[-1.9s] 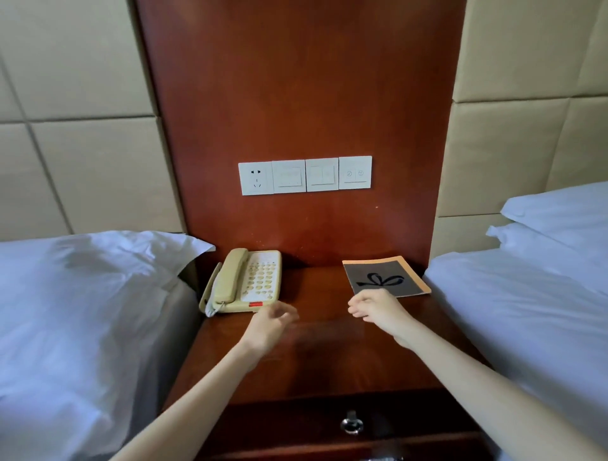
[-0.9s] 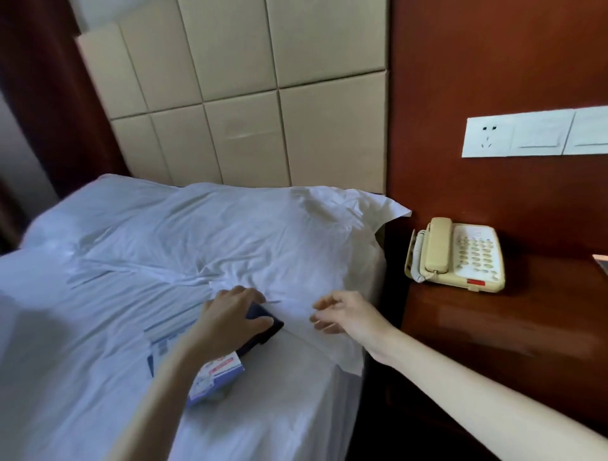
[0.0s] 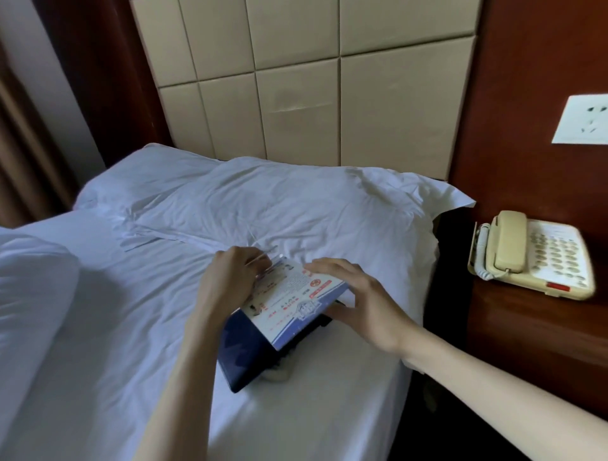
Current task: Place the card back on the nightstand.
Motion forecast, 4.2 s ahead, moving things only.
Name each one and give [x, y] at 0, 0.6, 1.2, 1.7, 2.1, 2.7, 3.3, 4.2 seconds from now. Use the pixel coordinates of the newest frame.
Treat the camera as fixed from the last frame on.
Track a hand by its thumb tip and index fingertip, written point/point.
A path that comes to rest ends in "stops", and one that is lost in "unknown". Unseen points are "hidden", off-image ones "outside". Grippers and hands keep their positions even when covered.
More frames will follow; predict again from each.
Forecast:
blue card in acrylic stand: [288, 299] [382, 240] [453, 251] [532, 231] outside outside outside outside
left hand: [263, 261]/[269, 270] [339, 259]/[363, 268] [415, 302]/[420, 301] [505, 271]/[501, 272] outside outside outside outside
right hand: [318, 308]/[303, 270] [401, 230]/[397, 220] [470, 241]/[464, 229] [562, 216]/[548, 207] outside outside outside outside

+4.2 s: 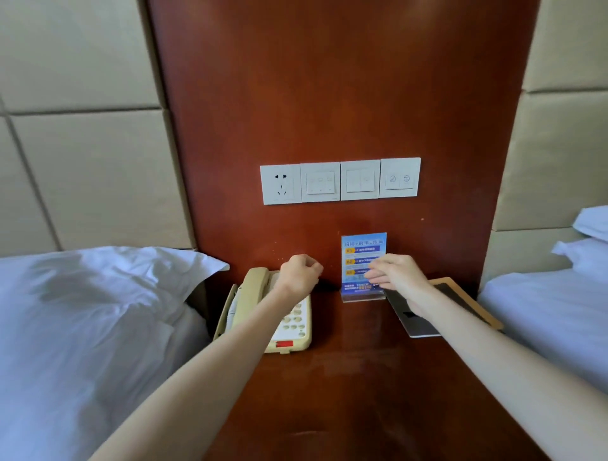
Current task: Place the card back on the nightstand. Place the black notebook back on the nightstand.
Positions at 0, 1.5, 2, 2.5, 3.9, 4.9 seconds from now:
dark navy notebook: outside outside outside outside [274, 310] [442, 296]
left hand: [315, 265]/[321, 270] outside outside outside [228, 308]/[225, 288] [414, 331]/[405, 313]
right hand: [372, 262]/[368, 267] outside outside outside [327, 317]/[319, 300] [476, 314]/[466, 302]

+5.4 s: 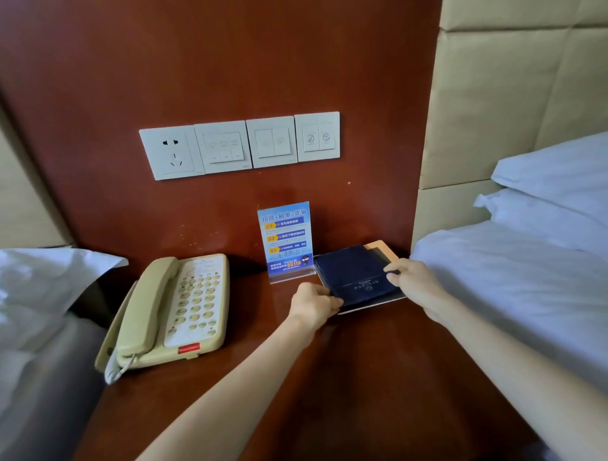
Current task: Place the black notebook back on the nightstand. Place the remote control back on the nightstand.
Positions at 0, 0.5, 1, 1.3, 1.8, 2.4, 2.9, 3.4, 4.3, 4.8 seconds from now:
dark navy notebook: [355, 276] [356, 280] [355, 279] [356, 280] [342, 287] stops
grey remote control: hidden hidden hidden hidden hidden hidden hidden hidden outside [182, 369]
left hand: [340, 303]/[334, 297] [335, 295]/[329, 288] [334, 300]/[327, 285] [332, 302]/[330, 289] [233, 297]/[251, 296] outside unknown
right hand: [391, 273]/[382, 268] [389, 278]/[382, 272] [396, 283]/[395, 288] [389, 280]/[382, 275] [336, 287]/[326, 287] outside unknown

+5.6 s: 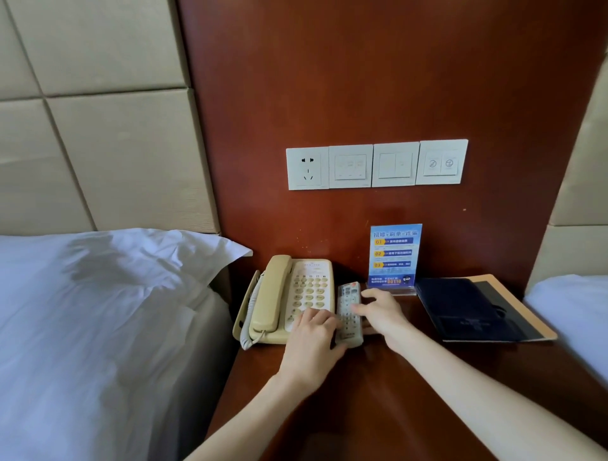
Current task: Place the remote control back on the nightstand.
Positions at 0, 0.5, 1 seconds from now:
right hand: [352, 306]/[361, 291] [352, 302]/[356, 294] [366, 312]/[362, 303]

